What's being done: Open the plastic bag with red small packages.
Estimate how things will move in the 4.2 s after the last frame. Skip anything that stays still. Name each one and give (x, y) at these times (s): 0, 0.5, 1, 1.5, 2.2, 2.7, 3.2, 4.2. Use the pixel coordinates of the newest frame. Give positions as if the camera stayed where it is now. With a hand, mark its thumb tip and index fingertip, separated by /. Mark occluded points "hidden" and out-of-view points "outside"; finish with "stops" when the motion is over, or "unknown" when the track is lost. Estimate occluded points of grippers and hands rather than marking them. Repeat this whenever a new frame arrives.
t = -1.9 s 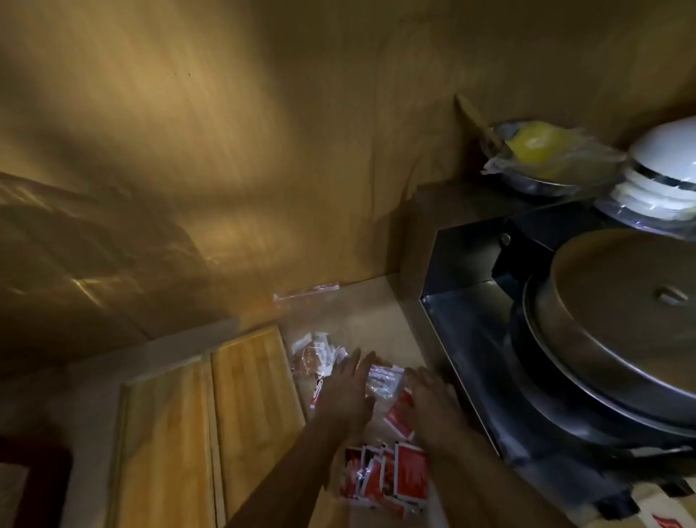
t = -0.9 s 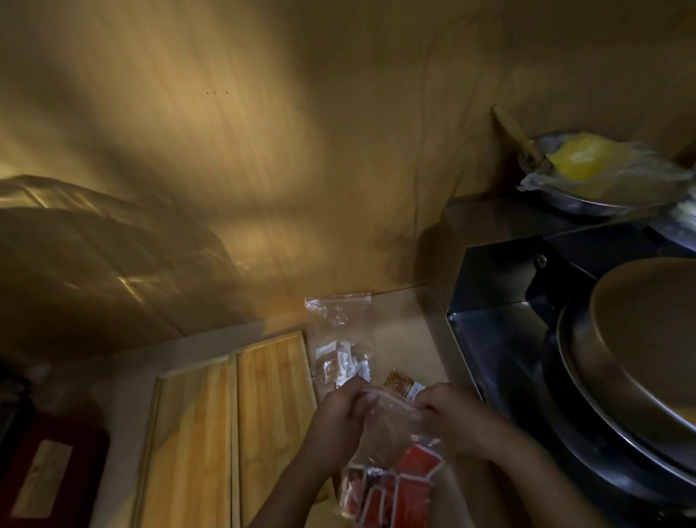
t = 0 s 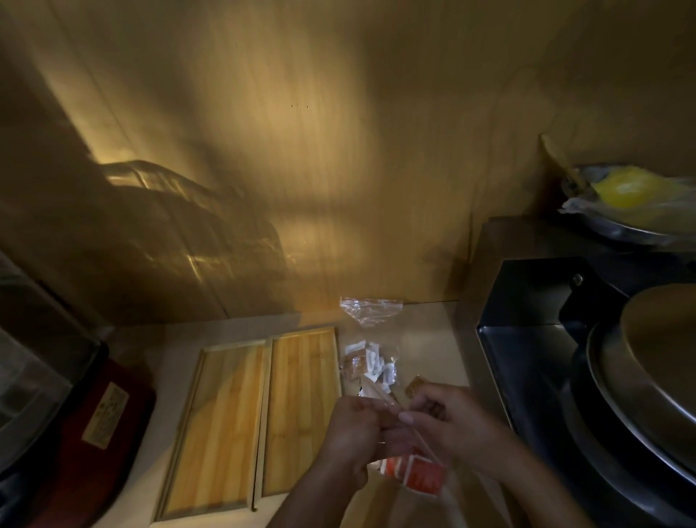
clear zip bag for red packets: (411, 449) (423, 443) (430, 456) (406, 465) (400, 468) (399, 474) (397, 478) (397, 469)
bunch of red packets: (413, 472) (421, 453) hidden hidden (396, 492) (401, 495) (390, 492) (391, 489)
left hand: (392, 421)/(409, 422) (409, 392)/(409, 410) (408, 404)/(408, 431) (391, 425)/(390, 446) (396, 430)/(399, 442) (388, 429)/(384, 442) (391, 424)/(381, 418) (384, 438)/(387, 473)
right hand: (397, 416)/(405, 422) (406, 417)/(407, 433) (413, 422)/(411, 450) (397, 427)/(401, 439) (386, 419)/(384, 441) (394, 427)/(411, 452) (397, 441)/(420, 459) (401, 434)/(420, 462)

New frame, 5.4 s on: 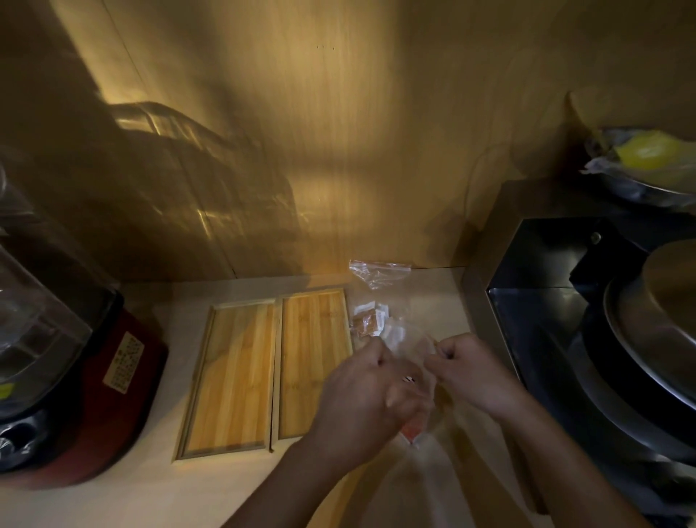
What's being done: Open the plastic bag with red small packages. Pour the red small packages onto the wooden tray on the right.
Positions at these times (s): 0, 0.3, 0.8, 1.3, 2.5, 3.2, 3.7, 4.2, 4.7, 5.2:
clear zip bag for red packets: (419, 381) (416, 382) (401, 395) (348, 386) (313, 398) (312, 380) (312, 399) (300, 367) (310, 393) (295, 376)
bunch of red packets: (413, 425) (417, 418) (394, 424) (362, 412) (329, 417) (322, 387) (315, 381) (311, 345) (314, 344) (316, 337)
left hand: (433, 393)/(426, 363) (432, 385)/(432, 379) (405, 338)/(398, 346) (356, 294)/(351, 305) (305, 453)/(320, 458) (291, 414)/(296, 419) (288, 443)/(296, 452) (278, 362)/(285, 366) (294, 387)/(299, 397) (281, 363)/(285, 367)
right hand: (420, 359)/(449, 374) (418, 356)/(434, 372) (393, 410)/(399, 388) (383, 394)/(376, 395) (353, 411)/(346, 413) (353, 403)/(352, 405) (353, 419)/(359, 426) (340, 367)/(344, 366) (342, 379)/(342, 386) (343, 365)/(350, 366)

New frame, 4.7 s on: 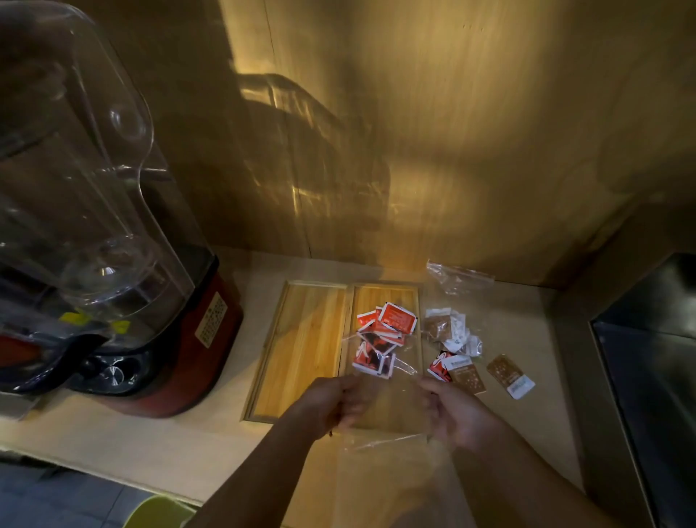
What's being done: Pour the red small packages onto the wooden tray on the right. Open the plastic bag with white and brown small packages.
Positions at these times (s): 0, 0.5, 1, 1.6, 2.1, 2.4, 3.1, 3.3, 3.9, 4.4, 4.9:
clear zip bag for red packets: (383, 391) (377, 373) (444, 446) (493, 473) (488, 468) (479, 457) stops
clear zip bag for white and brown packets: (456, 309) (456, 309) (456, 309) (456, 309) (456, 309) (456, 309) (457, 307) (466, 291) (512, 336) (512, 347) (410, 369)
bunch of white and brown packets: (450, 331) (450, 331) (450, 331) (450, 331) (450, 331) (450, 331) (450, 335) (459, 319) (501, 360) (497, 372) (411, 399)
left hand: (361, 379)/(366, 390) (354, 353)/(359, 358) (386, 426)/(389, 420) (442, 468)/(459, 470) (466, 403)/(453, 402) (449, 282)/(448, 286) (439, 284)/(433, 279) (442, 273)/(445, 269) (477, 304)/(483, 305) (488, 340)/(499, 358) (401, 362)/(403, 367)
right hand: (411, 382)/(411, 389) (419, 369)/(430, 374) (482, 430)/(486, 448) (541, 482)/(540, 490) (530, 423)/(534, 432) (511, 330)/(507, 335) (474, 306)/(471, 303) (480, 292)/(480, 293) (523, 339)/(533, 341) (505, 329)/(509, 329) (400, 337)/(401, 334)

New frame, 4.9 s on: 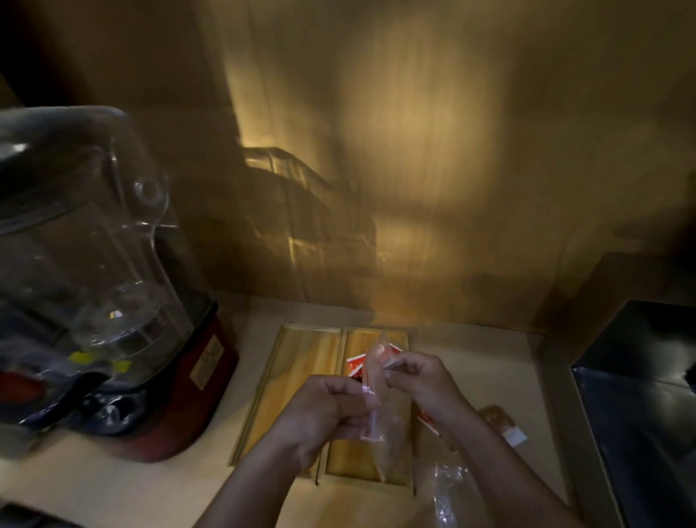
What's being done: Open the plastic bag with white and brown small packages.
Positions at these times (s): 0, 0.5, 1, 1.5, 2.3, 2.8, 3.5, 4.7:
clear zip bag for white and brown packets: (386, 408) (363, 434) (366, 435) (367, 437) (373, 431) (375, 431) (364, 433) (365, 436)
bunch of white and brown packets: (389, 441) (371, 460) (371, 467) (374, 470) (376, 468) (380, 468) (370, 470) (373, 462)
left hand: (379, 402)/(378, 406) (363, 422)/(353, 408) (383, 412)/(378, 413) (366, 401)/(373, 416) (380, 421)/(387, 419) (376, 423)/(383, 431) (359, 401)/(360, 428) (341, 431)/(340, 444)
right hand: (382, 379)/(382, 375) (367, 410)/(362, 407) (362, 429)/(362, 426) (372, 423)/(375, 438) (368, 407)/(382, 428) (385, 416)/(383, 433) (378, 441)/(375, 454) (379, 427)/(396, 438)

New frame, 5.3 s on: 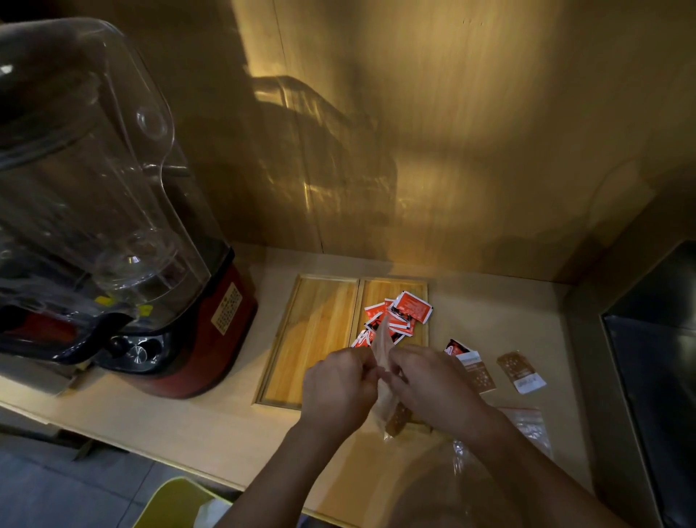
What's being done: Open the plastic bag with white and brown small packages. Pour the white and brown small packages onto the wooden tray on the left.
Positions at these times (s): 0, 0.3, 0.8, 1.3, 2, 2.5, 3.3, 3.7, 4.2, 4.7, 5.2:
clear zip bag for white and brown packets: (386, 379) (383, 381) (380, 375) (391, 375) (368, 354) (347, 342) (313, 347) (319, 348) (316, 343) (306, 344) (306, 338)
bunch of white and brown packets: (394, 412) (388, 403) (387, 396) (400, 401) (358, 387) (342, 386) (316, 380) (317, 378) (315, 369) (312, 346) (311, 337)
left hand: (378, 360)/(373, 365) (342, 344)/(341, 354) (337, 328)/(324, 331) (383, 374)/(382, 369) (334, 308)/(347, 316) (288, 276)/(304, 282) (282, 289)/(277, 285) (300, 391)/(291, 364) (276, 378)/(285, 368) (269, 367)/(270, 371) (281, 352)/(285, 349)
right hand: (376, 363)/(381, 345) (405, 341)/(413, 351) (409, 340)/(434, 361) (400, 334)/(426, 360) (391, 392)/(386, 373) (384, 399)/(385, 390) (342, 399)/(340, 393) (340, 396)/(340, 390) (336, 390)/(335, 386) (336, 386)/(334, 380) (323, 357)/(324, 357)

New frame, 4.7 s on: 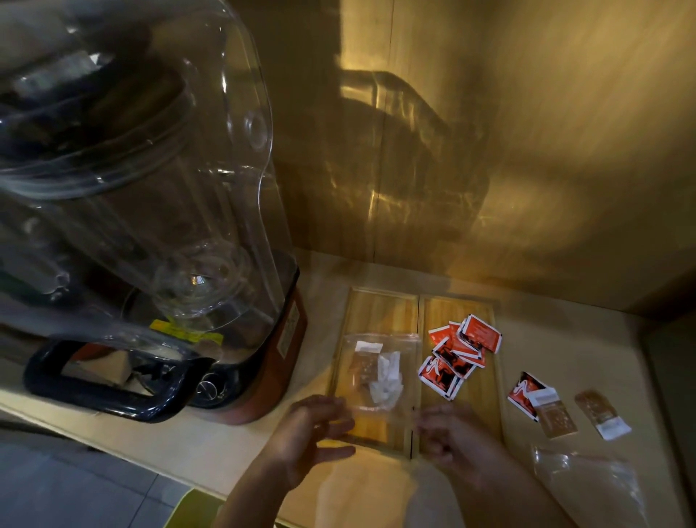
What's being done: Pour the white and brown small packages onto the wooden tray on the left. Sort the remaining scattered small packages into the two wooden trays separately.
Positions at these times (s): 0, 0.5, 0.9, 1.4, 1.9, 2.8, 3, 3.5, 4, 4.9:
clear zip bag for white and brown packets: (377, 376) (379, 370) (376, 396) (373, 378) (373, 440) (535, 438) (566, 479) (554, 517) (558, 512) (558, 512)
bunch of white and brown packets: (376, 373) (376, 364) (374, 350) (372, 341) (372, 347) stops
brown packet with white end: (552, 413) (552, 413) (552, 413) (552, 413) (552, 413) (552, 413) (552, 413) (552, 413) (552, 413) (553, 399)
single red and black packet: (526, 394) (526, 394) (526, 394) (526, 394) (526, 394) (526, 394) (526, 394) (526, 394) (526, 394) (534, 379)
left hand: (343, 403)/(344, 408) (351, 383)/(358, 382) (352, 408)/(352, 412) (358, 363)/(364, 367) (352, 432)/(354, 429) (511, 445)/(522, 446) (551, 483)/(557, 483) (563, 521)/outside (554, 387)/(542, 392) (562, 376)/(537, 386)
right hand: (415, 427)/(414, 421) (400, 393)/(404, 395) (399, 410)/(411, 419) (396, 377)/(388, 379) (403, 419)/(416, 427) (605, 472)/(633, 500) (646, 518)/outside outside (629, 435)/(626, 438) (600, 415)/(604, 419)

